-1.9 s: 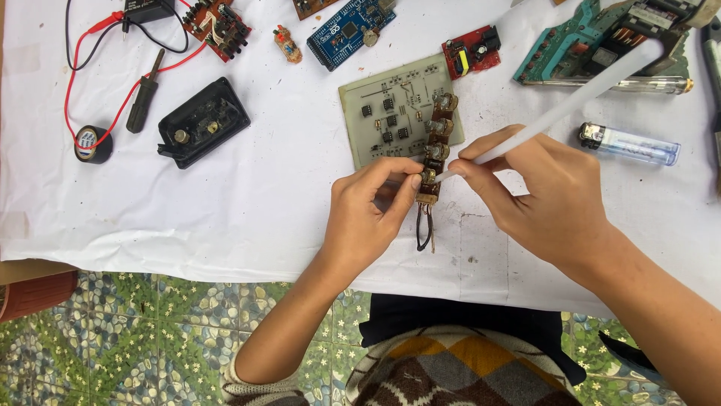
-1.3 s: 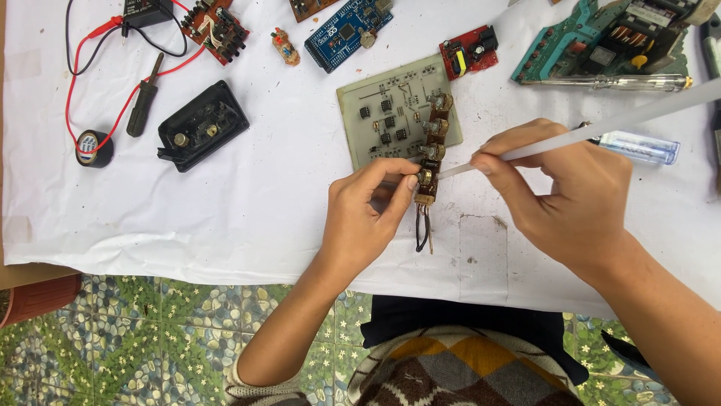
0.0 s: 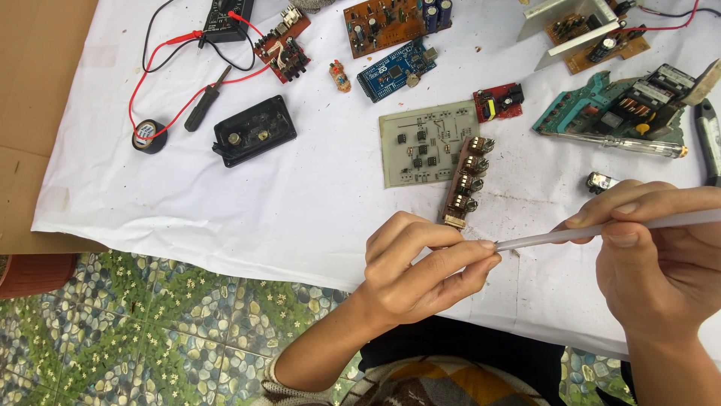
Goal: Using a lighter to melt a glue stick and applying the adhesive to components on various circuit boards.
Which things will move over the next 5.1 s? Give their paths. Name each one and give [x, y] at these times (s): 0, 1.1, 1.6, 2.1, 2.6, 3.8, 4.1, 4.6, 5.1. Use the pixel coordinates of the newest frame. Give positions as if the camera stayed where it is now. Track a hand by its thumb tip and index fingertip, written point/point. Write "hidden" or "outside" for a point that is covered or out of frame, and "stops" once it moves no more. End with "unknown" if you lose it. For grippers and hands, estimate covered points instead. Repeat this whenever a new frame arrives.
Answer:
translucent glue stick: [620, 229] [613, 230] [614, 226] [614, 214] [661, 201] [571, 257] [565, 256] [630, 242] [584, 218]
left hand: [491, 252]/[487, 245] [480, 252]/[478, 242] [468, 251]/[465, 246] [445, 238]/[448, 228] [193, 328]/[214, 312] [479, 276]/[472, 256] [477, 279]/[473, 265] [505, 298]/[504, 241] [609, 226]/[612, 185]
right hand: [620, 221]/[629, 211] [613, 222]/[621, 211] [628, 216]/[630, 204] [653, 206]/[647, 184] [677, 192]/[674, 181] [627, 247]/[599, 232] [615, 242]/[597, 237] [649, 207]/[631, 199] [615, 229]/[630, 222]

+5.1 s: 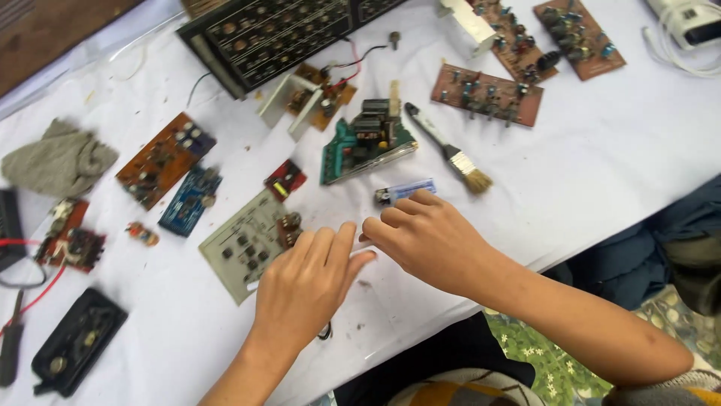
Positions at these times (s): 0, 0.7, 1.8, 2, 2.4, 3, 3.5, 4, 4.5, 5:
translucent glue stick: [351, 248] [268, 198] outside outside outside outside outside outside outside outside
clear blue lighter: [406, 192] [401, 195] [111, 270] [119, 255] [130, 248] [124, 252] [129, 242] [128, 244] [129, 242] [135, 239]
left hand: [367, 245]/[345, 220] [260, 209]/[265, 192] outside outside outside outside outside outside outside outside
right hand: [382, 239]/[381, 232] [395, 204]/[389, 174] [11, 299]/[79, 319] [43, 275]/[75, 311] [45, 275]/[81, 309] [19, 295]/[76, 319] [48, 272]/[78, 309] [45, 276]/[76, 312] [50, 272]/[74, 310] [56, 270]/[79, 306]

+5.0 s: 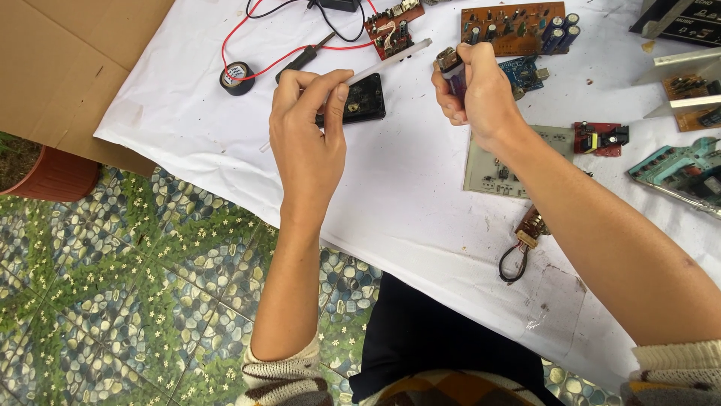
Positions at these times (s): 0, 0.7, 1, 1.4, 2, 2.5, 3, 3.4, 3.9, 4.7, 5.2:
translucent glue stick: [349, 82] [356, 92] [360, 94] [362, 95] [364, 96] [363, 96] [366, 99] [366, 98] [370, 99] [369, 99] [358, 107]
clear blue lighter: [455, 74] [462, 79] [464, 79] [465, 79] [468, 81] [469, 78] [472, 79] [476, 80] [476, 82] [483, 84] [566, 86]
left hand: [344, 85]/[352, 73] [348, 103]/[352, 92] [353, 102]/[357, 93] [354, 103]/[360, 93] [356, 103]/[362, 94] [355, 104]/[362, 95] [358, 105]/[366, 96] [358, 103]/[365, 95] [362, 104]/[369, 95] [360, 106]/[368, 95] [349, 115]/[356, 106]
right hand: [466, 46]/[440, 86] [473, 50]/[451, 91] [474, 51]/[451, 92] [475, 50]/[451, 89] [477, 52]/[453, 89] [479, 50]/[455, 87] [481, 48]/[457, 85] [485, 51]/[465, 90] [485, 53]/[464, 94] [496, 47]/[470, 95] [606, 61]/[552, 62]

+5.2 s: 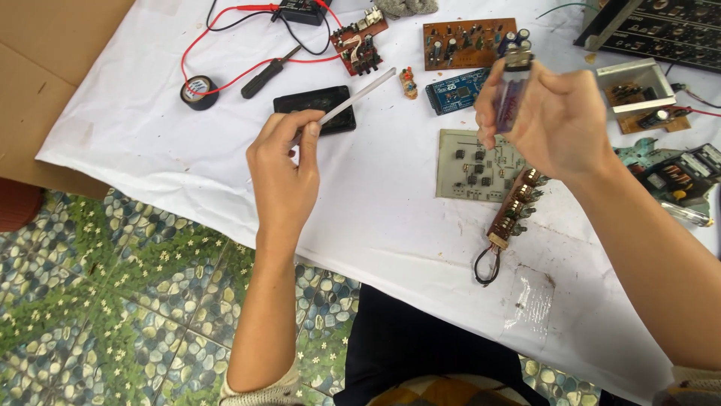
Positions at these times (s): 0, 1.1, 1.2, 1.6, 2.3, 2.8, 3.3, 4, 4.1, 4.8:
translucent glue stick: [324, 118] [408, 138] [430, 146] [538, 158] [696, 207] [659, 216] [638, 197] [634, 185] [635, 181] [630, 179]
clear blue lighter: [513, 92] [602, 213] stops
left hand: [316, 126]/[322, 117] [397, 144]/[403, 134] [417, 153]/[425, 137] [549, 165]/[528, 140] [529, 231]/[506, 216] [507, 213]/[507, 211] [502, 209]/[503, 210] [507, 213]/[508, 212] stops
right hand: [544, 70]/[499, 71] [606, 195]/[634, 171] [592, 209]/[606, 196] [548, 147]/[541, 120] [712, 214]/[697, 195] [645, 209]/[633, 207] [587, 202]/[582, 206] [564, 200]/[565, 203] [561, 200]/[563, 204] [548, 195]/[568, 198]

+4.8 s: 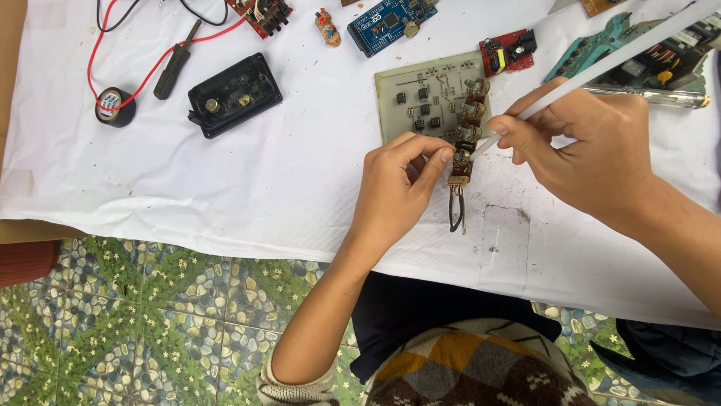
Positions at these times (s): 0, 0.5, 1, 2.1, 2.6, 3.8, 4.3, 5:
translucent glue stick: [586, 77] [587, 75] [588, 80] [598, 100] [593, 108] [597, 102] [606, 103] [624, 125]
left hand: [449, 157]/[451, 156] [447, 157]/[448, 156] [446, 155]/[449, 157] [446, 156]/[447, 161] [446, 157]/[447, 162] [449, 157]/[448, 163] [451, 159]/[450, 165] [468, 167]/[459, 170]
right hand: [491, 124]/[515, 121] [513, 103]/[535, 115] [503, 116]/[516, 121] [535, 111]/[541, 114] [538, 110]/[546, 116] [545, 109]/[555, 120] [570, 98]/[583, 107] [630, 101]/[636, 100]

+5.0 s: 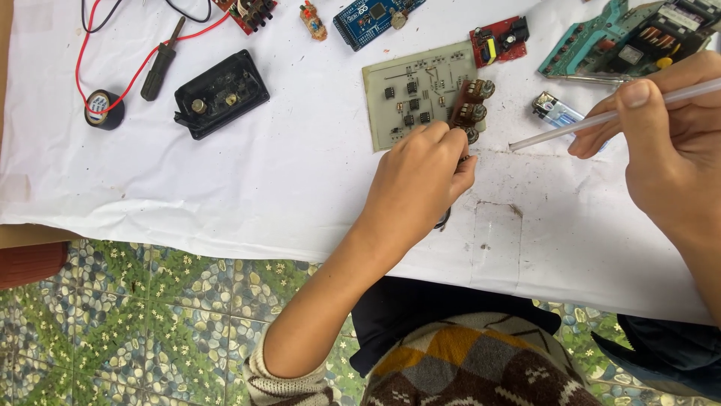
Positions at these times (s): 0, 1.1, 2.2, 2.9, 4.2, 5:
translucent glue stick: [625, 113] [636, 111] [633, 110] [624, 117] [618, 122] [618, 127]
narrow brown potentiometer board: [466, 120] [452, 125] [450, 130] [453, 152] [453, 148] [460, 151]
left hand: [463, 160]/[454, 163] [438, 154]/[438, 153] [438, 170]/[423, 151] [415, 190]/[420, 151] [424, 187]/[422, 163] [433, 177]/[433, 162]
right hand: [632, 87]/[638, 85] [620, 96]/[639, 98] [619, 95]/[634, 94] [629, 94]/[635, 93] [626, 99]/[631, 94] [629, 104]/[631, 96]

